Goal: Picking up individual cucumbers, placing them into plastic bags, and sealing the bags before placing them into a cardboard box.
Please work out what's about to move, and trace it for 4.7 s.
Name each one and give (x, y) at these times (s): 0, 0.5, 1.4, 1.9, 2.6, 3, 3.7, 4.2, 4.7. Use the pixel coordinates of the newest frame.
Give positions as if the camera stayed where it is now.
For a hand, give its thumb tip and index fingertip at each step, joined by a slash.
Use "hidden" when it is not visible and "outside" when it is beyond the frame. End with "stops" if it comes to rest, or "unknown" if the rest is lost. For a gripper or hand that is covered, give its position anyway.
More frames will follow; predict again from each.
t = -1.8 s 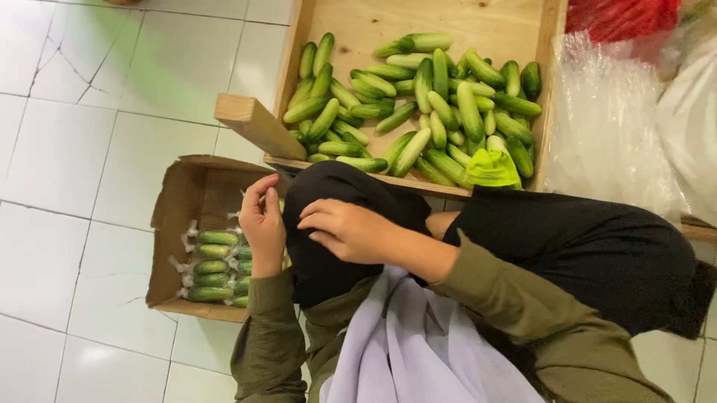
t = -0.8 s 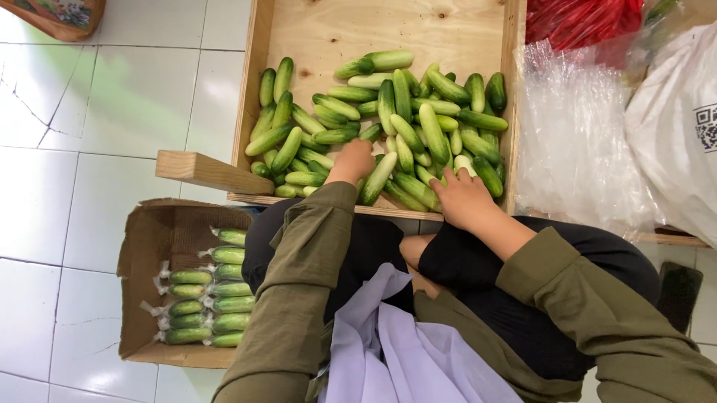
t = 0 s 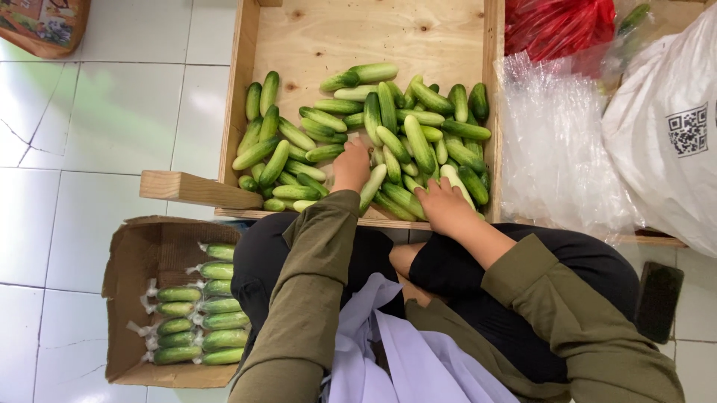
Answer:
green cucumber: (356, 139) (408, 146) (442, 197) (439, 193) (434, 186) (416, 179) (425, 169) (427, 178) (436, 212)
lime green cloth: hidden (432, 162) (447, 171) (430, 183) (461, 172) (416, 201) (412, 194) (419, 189) (448, 169)
left hand: (364, 160)/(357, 153) (411, 118)/(401, 119) (437, 176)/(452, 178) (419, 166)/(434, 164) (427, 154)/(441, 143) (404, 151)/(409, 157) (381, 132)/(433, 132) (425, 150)/(438, 170) (438, 174)/(450, 175)
right hand: (430, 215)/(420, 190) (435, 178)/(439, 132) (449, 161)/(440, 152) (427, 179)/(433, 161) (456, 160)/(453, 150) (406, 200)/(406, 179) (398, 204)/(404, 163) (416, 195)/(432, 174) (451, 156)/(448, 176)

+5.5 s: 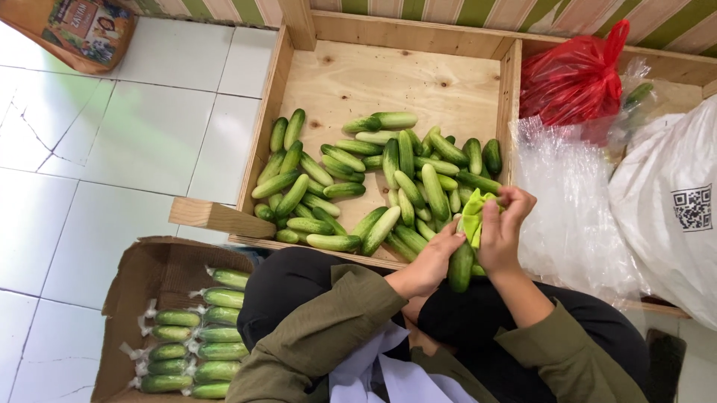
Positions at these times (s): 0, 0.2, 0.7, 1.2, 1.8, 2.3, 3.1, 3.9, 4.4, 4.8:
green cucumber: (462, 260) (441, 221) (450, 249) (438, 253) (438, 251) (459, 254) (443, 246) (446, 263) (437, 249) (446, 254)
lime green cloth: (475, 216) (441, 253) (468, 224) (447, 235) (452, 224) (483, 220) (458, 233) (467, 233) (440, 251) (460, 243)
left hand: (465, 227)/(471, 212) (453, 211)/(450, 201) (453, 220)/(461, 215) (440, 214)/(450, 213) (444, 219)/(447, 213) (472, 235)/(472, 216) (444, 214)/(453, 213) (460, 233)/(465, 220) (449, 209)/(452, 204) (462, 223)/(461, 208)
right hand: (492, 202)/(499, 194) (453, 243)/(453, 240) (482, 205)/(482, 199) (440, 240)/(445, 215) (442, 233)/(440, 223) (490, 210)/(491, 189) (463, 226)/(478, 194) (461, 234)/(467, 204) (444, 246)/(432, 221) (469, 234)/(462, 206)

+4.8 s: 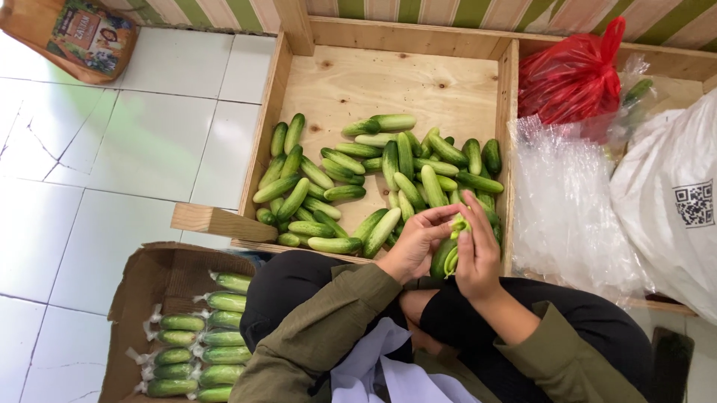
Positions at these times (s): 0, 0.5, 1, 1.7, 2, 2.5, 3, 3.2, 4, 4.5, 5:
green cucumber: (444, 253) (460, 261) (445, 226) (461, 263) (437, 245) (448, 255) (437, 254) (447, 257) (430, 227) (434, 219) (423, 212)
lime green cloth: (456, 241) (472, 217) (426, 246) (487, 220) (438, 236) (465, 218) (440, 230) (460, 212) (428, 236) (448, 243) (444, 232)
left hand: (459, 222)/(458, 206) (463, 239)/(469, 222) (441, 216)/(446, 201) (468, 230)/(476, 218) (433, 213)/(444, 213) (455, 225)/(460, 215) (446, 219)/(455, 213) (455, 227)/(458, 219) (421, 207)/(434, 198) (410, 197)/(415, 199) (415, 199)/(401, 201)
right hand: (464, 232)/(458, 205) (482, 205)/(469, 192) (424, 254)/(424, 231) (498, 222)/(505, 210) (443, 242)/(447, 244) (472, 220)/(475, 189) (446, 241)/(433, 213) (467, 223)/(461, 195) (426, 249)/(418, 222) (449, 236)/(445, 211) (444, 233)/(435, 219)

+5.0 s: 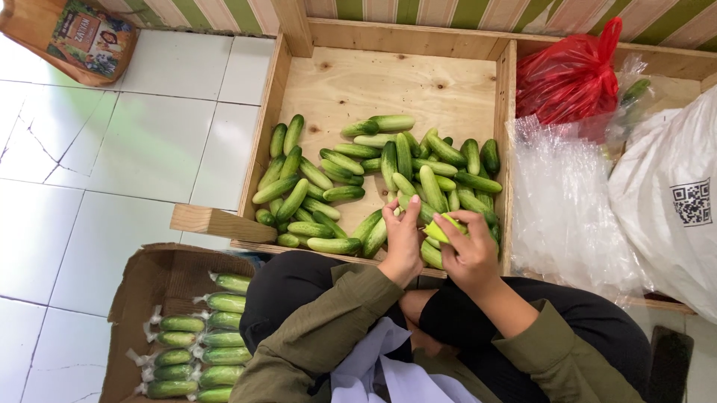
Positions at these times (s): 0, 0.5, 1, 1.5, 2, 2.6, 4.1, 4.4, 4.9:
green cucumber: (422, 210) (451, 256) (436, 235) (462, 217) (478, 222) (475, 229) (546, 178) (513, 189) (495, 207)
lime green cloth: (443, 229) (458, 207) (428, 271) (442, 254) stops
clear plastic bag: hidden hidden hidden hidden hidden hidden (456, 189) (478, 180) (454, 188)
left hand: (414, 198)/(400, 200) (459, 220)/(463, 216) (430, 204)/(434, 201) (448, 214)/(443, 206) (516, 219)/(518, 214) (543, 222)/(540, 214) (455, 206)/(458, 201) (464, 210)/(461, 210) (452, 192)/(455, 182)
right hand: (443, 231)/(434, 217) (464, 206)/(452, 190) (426, 241)/(425, 234) (457, 214)/(448, 217) (469, 231)/(479, 208) (469, 238)/(475, 215) (532, 195)/(541, 183) (487, 178)/(494, 172) (461, 216)/(476, 202)

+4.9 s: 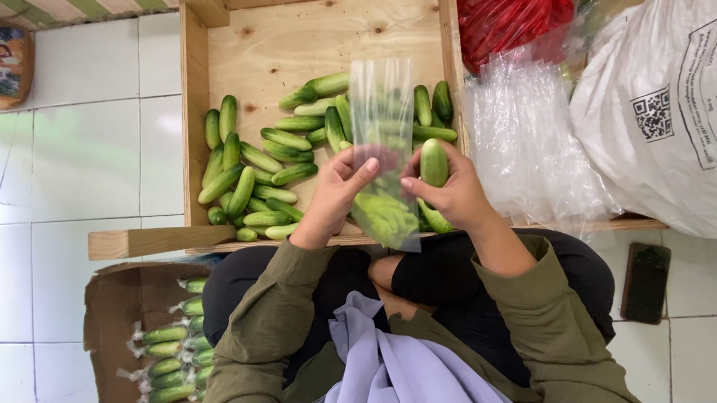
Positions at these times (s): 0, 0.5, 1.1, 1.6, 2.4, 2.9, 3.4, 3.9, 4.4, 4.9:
green cucumber: (434, 166) (511, 128) (489, 157) (414, 194) (420, 216) (373, 180) (354, 181) (344, 175) (382, 191) (384, 194)
clear plastic bag: (384, 154) (397, 147) (418, 171) (402, 206) (409, 208) (342, 141) (318, 128) (304, 118) (405, 143) (411, 142)
left hand: (379, 162)/(385, 148) (384, 172)/(367, 165) (398, 191)/(385, 173) (421, 220)/(417, 193) (429, 230)/(430, 201) (401, 170)/(401, 162) (371, 162)/(375, 138) (350, 152)/(355, 127) (403, 200)/(403, 196) (411, 202)/(406, 200)
right hand: (400, 183)/(413, 164) (487, 151)/(510, 95) (493, 167)/(495, 141) (409, 206)/(417, 167) (417, 210)/(419, 208) (416, 192)/(419, 148) (386, 199)/(384, 183) (414, 163)/(391, 167) (393, 202)/(385, 165) (409, 190)/(401, 163)

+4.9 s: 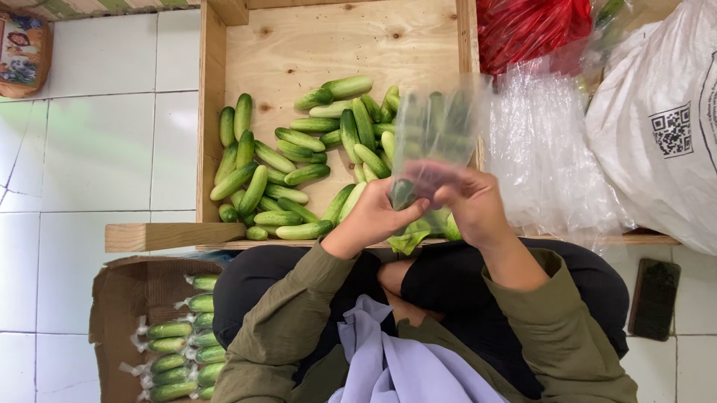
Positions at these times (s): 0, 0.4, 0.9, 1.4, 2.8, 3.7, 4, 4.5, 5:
green cucumber: (401, 197) (409, 202) (412, 205) (413, 205) (377, 187) (370, 181) (376, 188) (366, 189) (377, 224)
clear plastic bag: (432, 146) (446, 160) (442, 162) (456, 174) (335, 139) (322, 137) (322, 141) (319, 143) (374, 158)
left hand: (428, 205)/(424, 204) (434, 214)/(442, 207) (435, 220)/(439, 214) (430, 223)/(421, 215) (355, 151)/(374, 146) (353, 147)/(369, 149) (356, 144)/(371, 152) (345, 143)/(360, 164) (390, 159)/(389, 177)
right hand: (430, 194)/(422, 167) (473, 166)/(463, 152) (426, 181)/(420, 171) (567, 121)/(533, 101) (396, 204)/(389, 185) (392, 206)/(385, 187) (407, 193)/(395, 177) (385, 215)/(382, 186) (395, 207)/(393, 169)

